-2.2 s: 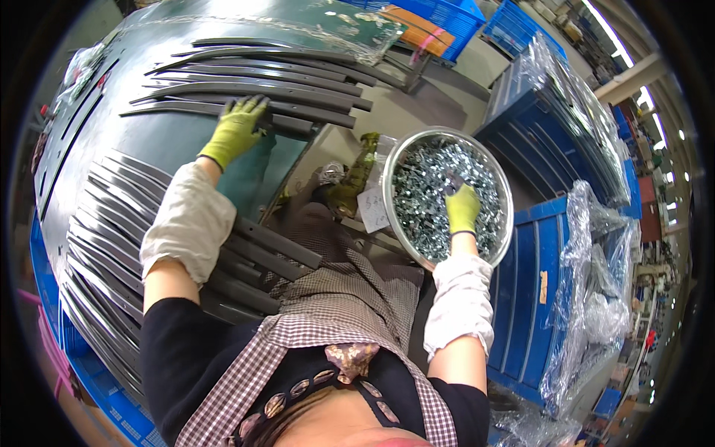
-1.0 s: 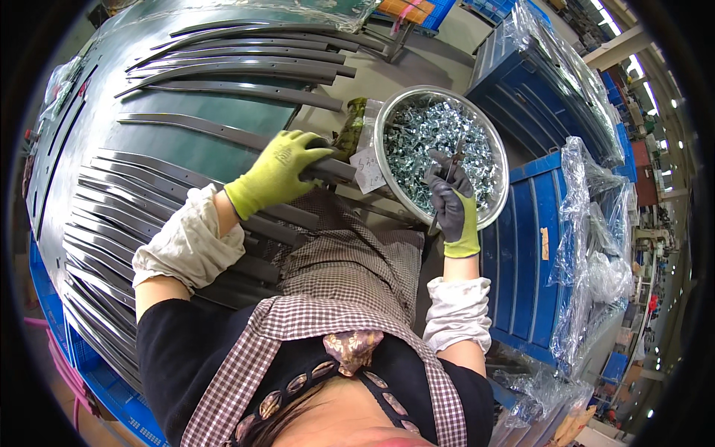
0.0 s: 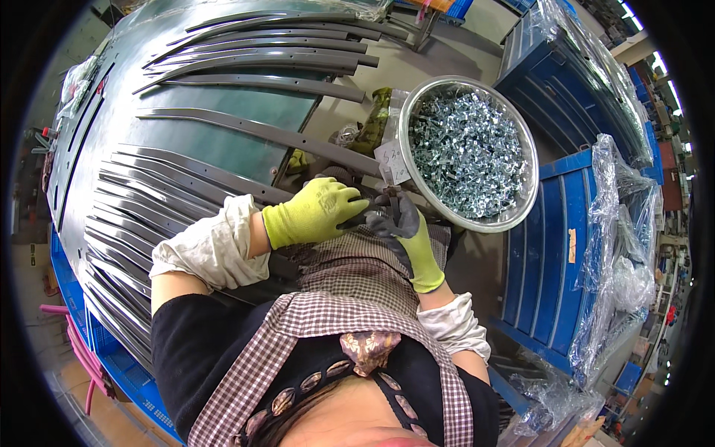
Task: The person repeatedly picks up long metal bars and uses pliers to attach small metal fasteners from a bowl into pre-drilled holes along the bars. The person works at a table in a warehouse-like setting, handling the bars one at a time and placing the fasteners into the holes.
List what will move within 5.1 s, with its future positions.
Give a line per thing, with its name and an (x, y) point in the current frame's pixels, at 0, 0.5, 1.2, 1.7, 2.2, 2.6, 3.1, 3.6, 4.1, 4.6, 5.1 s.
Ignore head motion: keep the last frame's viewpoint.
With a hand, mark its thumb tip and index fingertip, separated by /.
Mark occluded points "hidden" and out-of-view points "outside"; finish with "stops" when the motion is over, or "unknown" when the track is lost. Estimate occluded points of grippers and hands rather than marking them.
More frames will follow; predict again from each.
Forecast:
long curved dark metal bar: (266, 132) (266, 132) (265, 141) (261, 138) (262, 139) (262, 140) (263, 140) (262, 139) (249, 159) (228, 178) (228, 178)
long curved dark metal bar: (266, 82) (266, 82) (266, 82) (266, 82) (266, 82) (266, 82) (266, 82) (266, 82) (266, 82) (266, 82) (264, 106)
metal pliers: (392, 205) (388, 209) (382, 190) (396, 207) (396, 207) (393, 208) (395, 207) (386, 202) (479, 176) (484, 148) (467, 156)
small silver fastener clip: (377, 200) (390, 194) (378, 182) (385, 188) (384, 189) (381, 194) (382, 193) hidden hidden hidden hidden
left hand: (341, 230)/(363, 202) (331, 191)/(356, 163) (322, 190)/(339, 165) (328, 178)/(343, 152) (326, 180)/(343, 156) (324, 184)/(342, 160) (325, 182)/(342, 159) (323, 182)/(339, 160) (330, 198)/(342, 172) (290, 124)/(300, 97) (299, 127)/(311, 107)
right hand: (375, 217)/(378, 195) (379, 215)/(380, 199) (373, 201)/(370, 189) (402, 214)/(400, 204) (402, 216)/(399, 208) (404, 216)/(398, 207) (403, 217)/(398, 208) (388, 208)/(390, 203) (470, 178)/(477, 165) (479, 147)/(485, 148) (457, 162)/(468, 156)

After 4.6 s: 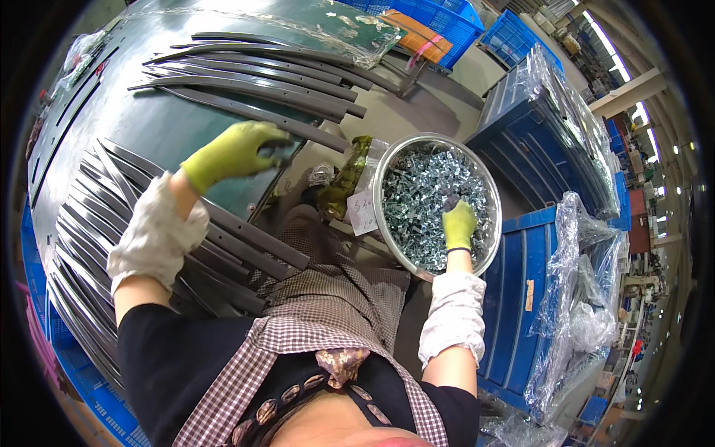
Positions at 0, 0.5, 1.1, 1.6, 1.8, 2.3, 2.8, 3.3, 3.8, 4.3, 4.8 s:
long curved dark metal bar: (255, 113) (252, 137) (246, 154) (235, 167) (233, 171) (237, 173) (237, 173) (237, 173) (240, 174) (243, 188) (244, 188)
metal pliers: (451, 203) (434, 210) (458, 217) (456, 221) (443, 226) (340, 270) (346, 275) (352, 260) (372, 258) (351, 258) (354, 246)
small silver fastener clip: hidden hidden hidden (445, 214) (427, 224) (325, 260) (336, 268) (345, 252) (358, 249) (345, 249) (347, 237)
left hand: (275, 165)/(288, 139) (280, 166)/(295, 148) (297, 188)/(312, 171) (296, 195)/(309, 168) (292, 205)/(307, 177) (316, 265)/(333, 242) (310, 269)/(338, 246) (315, 265)/(341, 251) (294, 217)/(316, 196) (295, 241)/(318, 220) (295, 239)/(316, 216)
right hand: (447, 202)/(452, 203) (424, 215)/(435, 210) (446, 222)/(452, 210) (441, 226)/(441, 210) (427, 238)/(428, 214) (329, 279)/(341, 240) (340, 274)/(334, 268) (334, 274)/(341, 260) (361, 261)/(356, 255) (339, 265)/(347, 244) (346, 253)/(348, 240)

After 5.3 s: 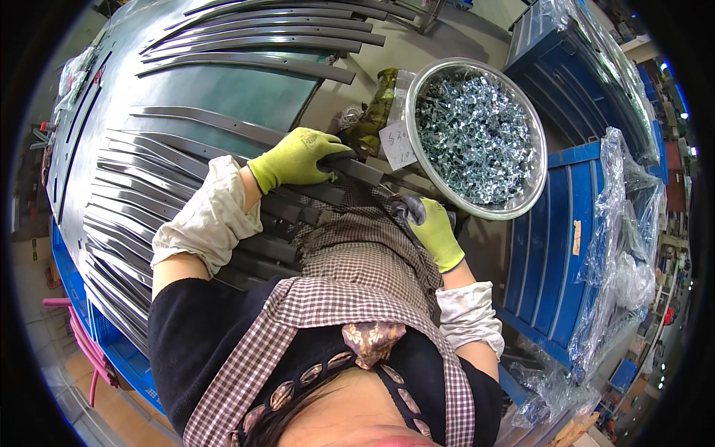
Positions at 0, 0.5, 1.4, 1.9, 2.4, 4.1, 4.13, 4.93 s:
long curved dark metal bar: (261, 134) (259, 133) (260, 132) (252, 147) (231, 159) stops
long curved dark metal bar: (248, 60) (248, 60) (248, 60) (248, 60) (248, 60) (258, 117) (258, 116) (268, 119)
metal pliers: (395, 199) (388, 197) (389, 198) (456, 189) (461, 126) (460, 158) (456, 161) (382, 199)
small silver fastener clip: hidden hidden hidden hidden hidden (446, 154) (440, 158) (371, 188)
left hand: (329, 180)/(346, 150) (326, 178)/(343, 152) (326, 178)/(344, 158) (325, 189)/(344, 161) (285, 117)/(303, 94) (329, 152)/(347, 120) (328, 154)/(347, 121) (347, 205)/(364, 198)
right hand: (401, 211)/(401, 200) (390, 210)/(391, 205) (391, 208)/(396, 202) (451, 189)/(455, 181) (454, 135)/(464, 120) (448, 171)/(447, 151) (445, 174)/(442, 155) (362, 221)/(367, 198)

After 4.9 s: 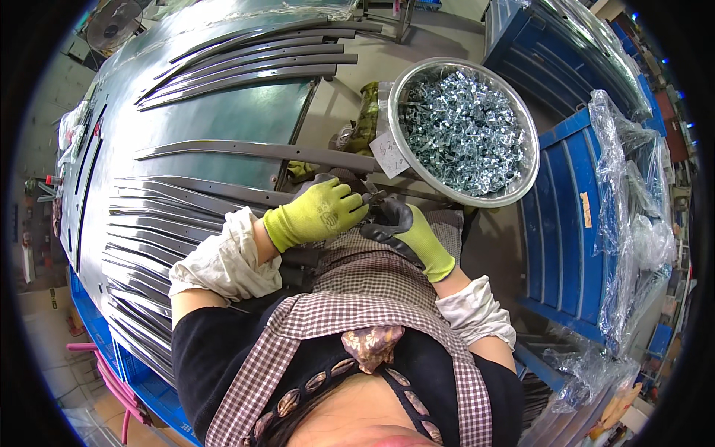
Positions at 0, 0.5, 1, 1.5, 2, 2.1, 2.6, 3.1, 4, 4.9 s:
long curved dark metal bar: (261, 150) (257, 154) (259, 156) (260, 162) (261, 161) (261, 161) (261, 160) (259, 161) (233, 191) (233, 191)
long curved dark metal bar: (236, 79) (236, 79) (236, 79) (236, 79) (236, 79) (236, 79) (236, 79) (236, 79) (232, 82) (256, 130)
metal pliers: (380, 206) (392, 188) (392, 193) (383, 195) (401, 198) (402, 203) (398, 204) (421, 205) (439, 143) (461, 152)
small silver fastener clip: (368, 198) (382, 182) (380, 185) (375, 189) (385, 189) (384, 192) (384, 194) hidden hidden hidden
left hand: (348, 218)/(362, 208) (318, 185)/(337, 152) (323, 188)/(341, 155) (324, 201)/(338, 173) (326, 195)/(340, 166) (326, 194)/(340, 165) (326, 194)/(339, 166) (325, 193)/(337, 165) (282, 99)/(285, 79) (320, 154)/(323, 125)
right hand: (364, 229)/(366, 208) (376, 200)/(391, 181) (384, 204)/(390, 185) (375, 212)/(374, 198) (406, 203)/(404, 189) (409, 212)/(407, 202) (399, 211)/(403, 206) (417, 207)/(427, 202) (436, 149)/(435, 140) (450, 163)/(446, 153)

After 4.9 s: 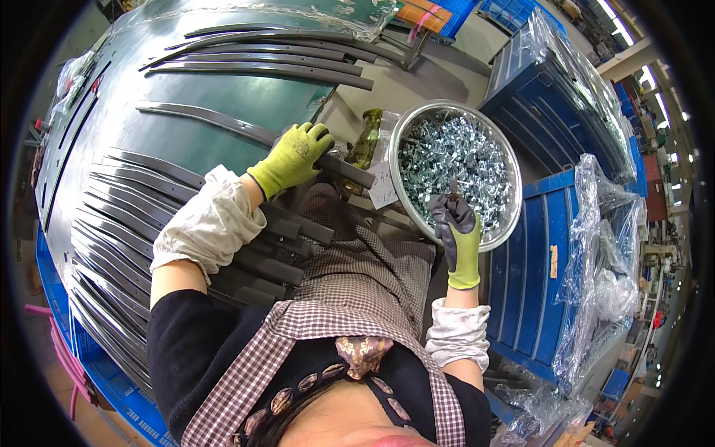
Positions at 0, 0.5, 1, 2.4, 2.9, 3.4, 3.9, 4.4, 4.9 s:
long curved dark metal bar: (259, 133) (266, 143) (266, 143) (262, 139) (265, 149) stops
metal pliers: (452, 199) (377, 232) (377, 235) (378, 233) (387, 223) (378, 224) (375, 223) (374, 215) (382, 224)
small silver fastener clip: (435, 202) (366, 227) (367, 223) (372, 224) (377, 216) (370, 215) (368, 214) (367, 207) (371, 212)
left hand: (316, 171)/(326, 143) (338, 253)/(357, 226) (337, 249)/(360, 232) (320, 184)/(340, 164) (323, 196)/(341, 173) (321, 207)/(342, 184) (323, 210)/(343, 191) (317, 209)/(336, 187) (324, 200)/(342, 179)
right hand: (440, 208)/(438, 197) (361, 247)/(360, 235) (367, 251)/(366, 223) (362, 250)/(374, 230) (375, 236)/(379, 220) (375, 233)/(372, 214) (368, 229)/(362, 213) (361, 221)/(361, 208) (390, 233)/(387, 225)

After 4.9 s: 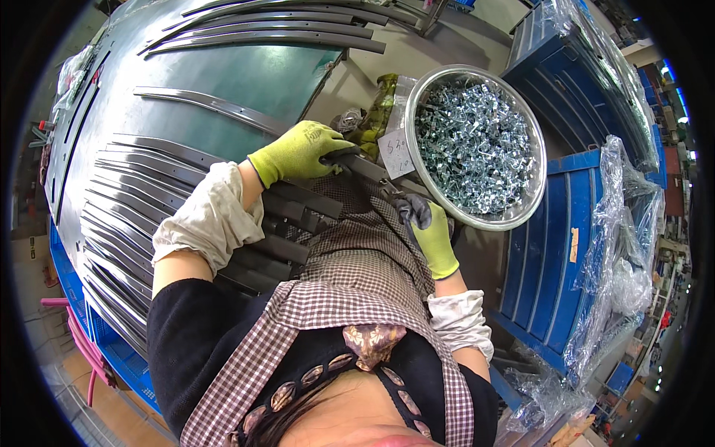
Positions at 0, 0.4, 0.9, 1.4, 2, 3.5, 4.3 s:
long curved dark metal bar: (265, 37) (265, 37) (265, 37) (265, 37) (265, 37) (265, 48) (264, 96)
metal pliers: (397, 197) (395, 197) (399, 197) (398, 198) (393, 194) (494, 154) (497, 161)
left hand: (334, 171)/(354, 149) (336, 169)/(354, 148) (334, 169)/(356, 148) (336, 170)/(357, 149) (334, 172)/(352, 152) (317, 65)/(322, 42) (318, 137)/(328, 106)
right hand: (405, 206)/(402, 197) (404, 209)/(402, 198) (406, 206)/(401, 197) (407, 208)/(403, 198) (392, 202)/(394, 194) (488, 163)/(496, 161) (489, 171)/(494, 149)

